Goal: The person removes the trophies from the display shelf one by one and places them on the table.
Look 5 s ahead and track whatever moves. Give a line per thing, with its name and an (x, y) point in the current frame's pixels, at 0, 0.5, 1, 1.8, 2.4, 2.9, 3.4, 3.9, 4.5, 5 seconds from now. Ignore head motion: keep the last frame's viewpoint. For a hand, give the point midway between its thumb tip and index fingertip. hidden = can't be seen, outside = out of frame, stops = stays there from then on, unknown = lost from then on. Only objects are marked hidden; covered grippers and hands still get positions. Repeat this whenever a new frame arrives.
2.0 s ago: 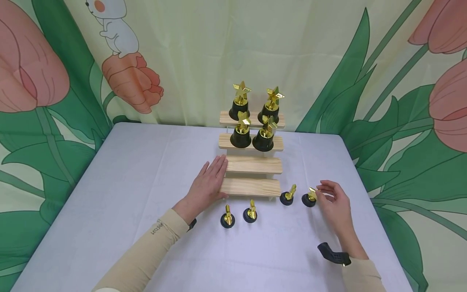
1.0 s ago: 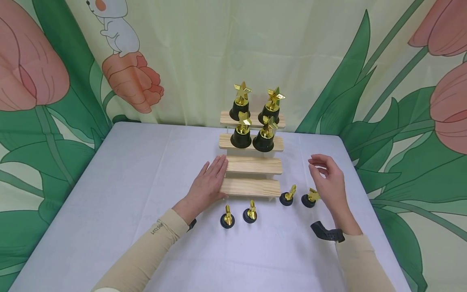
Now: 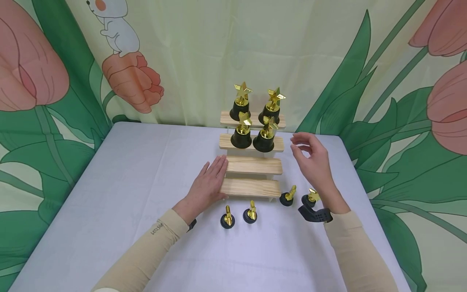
gold star trophy with black base: (266, 136) (266, 136) (266, 136) (266, 137) (270, 138) (276, 140) (283, 141) (289, 141) (297, 142) (303, 144)
right hand: (296, 140) (287, 130) (279, 124) (275, 122) (279, 122) (286, 123) (294, 124) (300, 125) (309, 125) (316, 127)

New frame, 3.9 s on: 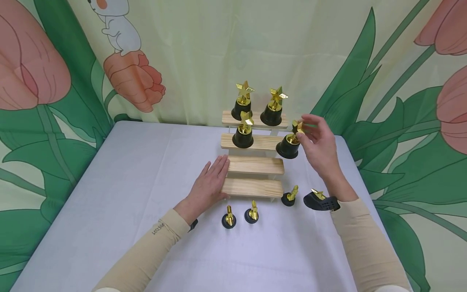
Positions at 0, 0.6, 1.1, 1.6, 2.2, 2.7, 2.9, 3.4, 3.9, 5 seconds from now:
gold star trophy with black base: (291, 141) (298, 142) (304, 144) (300, 151) (295, 158) (292, 161) (291, 163) (288, 164) (288, 165) (286, 168)
right hand: (303, 124) (311, 125) (318, 127) (312, 135) (306, 143) (299, 148) (298, 149) (295, 152) (294, 154) (294, 158)

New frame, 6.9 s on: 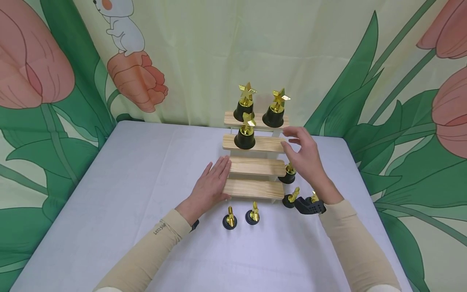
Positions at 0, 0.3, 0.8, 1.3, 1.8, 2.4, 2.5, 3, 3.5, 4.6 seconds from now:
gold star trophy with black base: (246, 133) (246, 133) (246, 133) (246, 133) (246, 133) (246, 133) (246, 133) (250, 133) (254, 135) (268, 137)
right hand: (286, 136) (281, 134) (271, 131) (263, 125) (256, 119) (253, 119) (253, 119) (257, 119) (261, 119) (276, 120)

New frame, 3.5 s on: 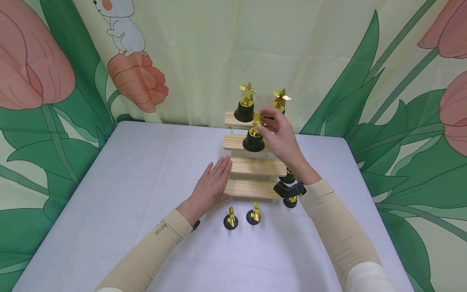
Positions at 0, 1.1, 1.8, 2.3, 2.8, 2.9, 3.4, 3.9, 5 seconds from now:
gold star trophy with black base: (255, 135) (270, 137) (281, 138) (287, 137) (296, 136) (298, 136) (306, 138) (312, 141) (317, 153)
right hand: (262, 119) (277, 120) (289, 120) (296, 119) (306, 119) (307, 119) (317, 121) (324, 124) (328, 137)

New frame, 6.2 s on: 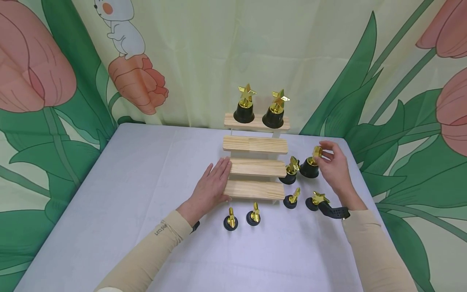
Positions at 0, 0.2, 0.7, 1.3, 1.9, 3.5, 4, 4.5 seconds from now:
gold star trophy with black base: (312, 163) (311, 164) (309, 168) (309, 172) stops
right hand: (321, 149) (320, 151) (318, 157) (318, 162) (320, 147) (305, 102) (297, 93) (291, 90)

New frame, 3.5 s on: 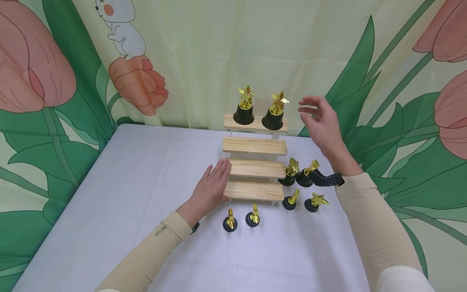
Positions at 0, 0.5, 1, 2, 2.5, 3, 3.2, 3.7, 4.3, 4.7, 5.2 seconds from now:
gold star trophy with black base: (275, 112) (275, 112) (275, 112) (278, 112) (279, 113) (284, 114) (287, 114) (295, 115) (308, 119) (315, 121) (323, 126)
right hand: (305, 104) (296, 95) (291, 92) (288, 93) (289, 94) (295, 94) (298, 94) (308, 95) (323, 99) (331, 103) (341, 109)

